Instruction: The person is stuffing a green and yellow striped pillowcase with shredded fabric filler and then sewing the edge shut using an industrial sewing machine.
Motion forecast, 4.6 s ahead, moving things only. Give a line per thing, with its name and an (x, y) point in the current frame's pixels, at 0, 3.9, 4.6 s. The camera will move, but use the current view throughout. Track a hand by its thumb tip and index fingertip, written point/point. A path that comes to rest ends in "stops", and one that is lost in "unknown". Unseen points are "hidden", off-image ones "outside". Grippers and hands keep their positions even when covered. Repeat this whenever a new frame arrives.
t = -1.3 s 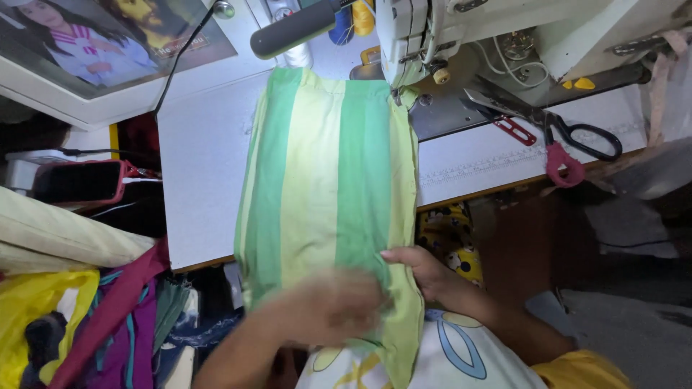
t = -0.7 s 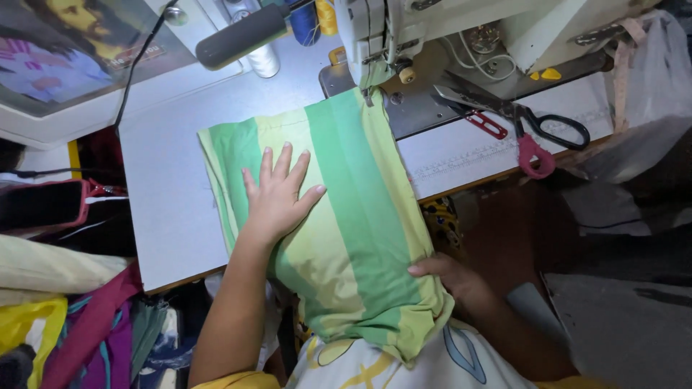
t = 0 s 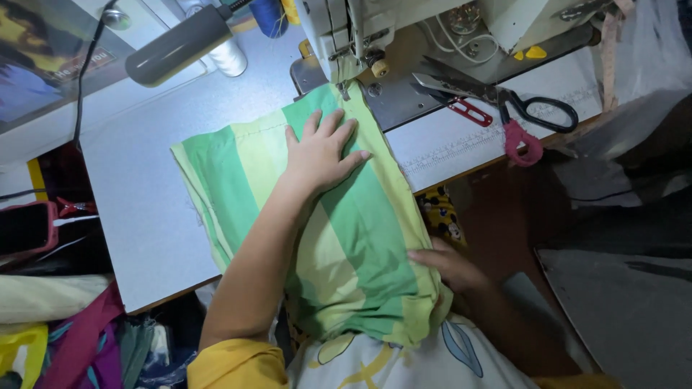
green and yellow striped pillowcase: (324, 216) (306, 189) (317, 206)
left hand: (365, 152)/(355, 124) (322, 86)/(324, 75) (391, 232)/(382, 191)
right hand: (407, 253)/(396, 245) (476, 236)/(458, 200) (413, 241)/(395, 221)

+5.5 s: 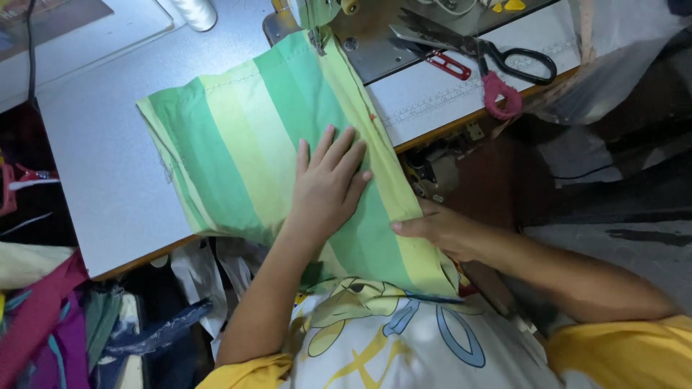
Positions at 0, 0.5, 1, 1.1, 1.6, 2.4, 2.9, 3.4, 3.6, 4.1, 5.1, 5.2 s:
green and yellow striped pillowcase: (297, 173) (298, 184) (291, 188) (291, 193) (300, 245) (281, 167) (267, 145) (267, 154) stops
left hand: (371, 175)/(362, 146) (289, 271)/(263, 251) (288, 307)/(247, 272) (277, 319)/(239, 281) (188, 380)/(138, 367) (209, 224)/(205, 210) (374, 181)/(378, 174) (342, 169)/(350, 169) (341, 172)/(349, 167) (341, 175)/(348, 171) (344, 176)/(351, 173) (348, 176)/(355, 174)
right hand: (391, 225)/(378, 218) (386, 232)/(388, 229) (395, 258)/(389, 209) (391, 259)/(388, 209) (421, 272)/(404, 243) (406, 243)/(373, 223) (382, 214)/(359, 199) (366, 119)/(360, 105) (364, 121)/(363, 114) (350, 82)/(338, 62) (355, 118)/(352, 114) (357, 104)/(341, 83)

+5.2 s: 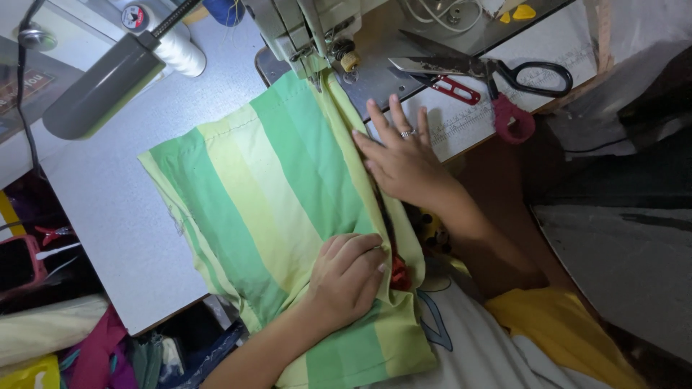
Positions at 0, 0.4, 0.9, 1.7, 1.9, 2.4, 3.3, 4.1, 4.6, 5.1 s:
green and yellow striped pillowcase: (294, 238) (292, 235) (293, 229) (289, 229) (298, 230) (290, 234) (292, 223) (282, 197) (275, 183) (284, 189)
left hand: (378, 263)/(384, 257) (378, 243)/(386, 220) (375, 197)/(365, 161) (387, 203)/(380, 178) (260, 201)/(265, 195) (197, 242)/(194, 247) (189, 248)/(179, 245) (171, 214)/(162, 209) (165, 194)/(156, 188) (182, 101)/(170, 94)
right hand: (372, 160)/(353, 138) (389, 164)/(381, 143) (393, 202)/(391, 178) (383, 177)/(371, 162) (377, 189)/(368, 175) (329, 208)/(331, 160) (338, 211)/(343, 159) (320, 171)/(325, 121) (308, 151)/(313, 104) (310, 152)/(315, 105)

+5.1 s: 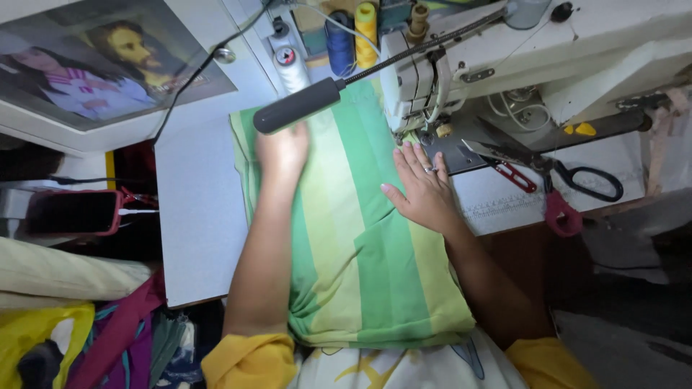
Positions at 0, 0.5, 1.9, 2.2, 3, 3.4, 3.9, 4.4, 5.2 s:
green and yellow striped pillowcase: (348, 214) (349, 207) (349, 231) (349, 240) (353, 237) (358, 246) (360, 241) (356, 237) (355, 244)
left hand: (293, 121)/(286, 113) (324, 91)/(314, 91) (275, 316)/(274, 291) (306, 350)/(291, 313) (299, 330)/(284, 302) (430, 355)/(446, 319) (438, 355)/(446, 320) (416, 349)/(464, 326) (430, 346)/(427, 289)
right hand: (382, 189)/(396, 153) (381, 190)/(395, 154) (446, 340)/(441, 322) (437, 327)/(435, 325) (448, 340)/(440, 330) (450, 348)/(434, 312) (463, 271)/(450, 247) (453, 256)/(418, 228) (467, 312)/(453, 301)

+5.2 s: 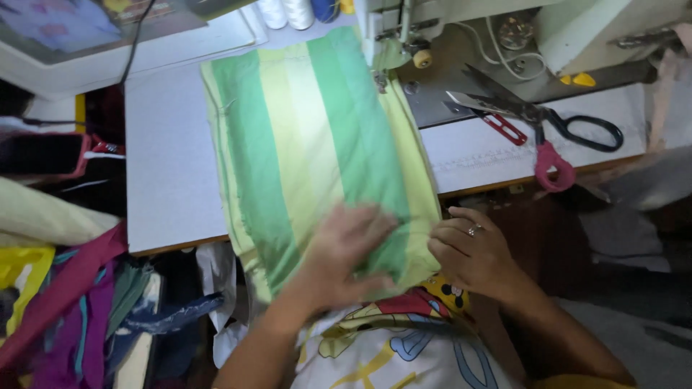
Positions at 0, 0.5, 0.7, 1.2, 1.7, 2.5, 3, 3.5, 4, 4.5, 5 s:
left hand: (390, 276)/(393, 221) (326, 181)/(315, 144) (328, 174)/(313, 136) (275, 141)/(231, 134) (254, 123)/(219, 98) (370, 136)/(360, 102) (368, 137)/(362, 110) (370, 124)/(351, 96) (383, 127)/(361, 88) (428, 168)/(399, 167) (394, 159)/(388, 136)
right hand: (439, 253)/(425, 243) (430, 267)/(414, 255) (425, 269)/(412, 258) (423, 267)/(410, 260) (416, 269)/(404, 263) (435, 263)/(414, 264) (431, 271)/(412, 261) (427, 266)/(414, 261) (427, 273)/(416, 265) (430, 271)/(416, 267) (426, 266)/(412, 264)

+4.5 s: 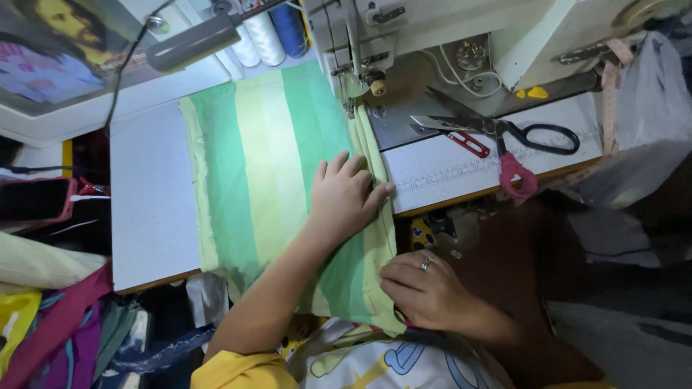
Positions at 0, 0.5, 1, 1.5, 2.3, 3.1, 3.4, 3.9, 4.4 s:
green and yellow striped pillowcase: (292, 194) (286, 186) (286, 181) (286, 175) (284, 174) (282, 185) (281, 186) (279, 193) (285, 202)
left hand: (390, 186)/(365, 188) (361, 180)/(355, 158) (373, 172)/(371, 138) (374, 173)/(364, 139) (371, 162)/(361, 129) (359, 155)/(354, 126) (314, 206)/(299, 176) (293, 214)/(278, 188) (244, 284)/(234, 285)
right hand: (394, 286)/(382, 283) (391, 281)/(379, 280) (387, 278)/(378, 280) (383, 270)/(379, 275) (398, 259)/(385, 257) (395, 240)/(383, 238) (396, 243)/(398, 236) (397, 248)/(392, 243) (398, 265)/(393, 244)

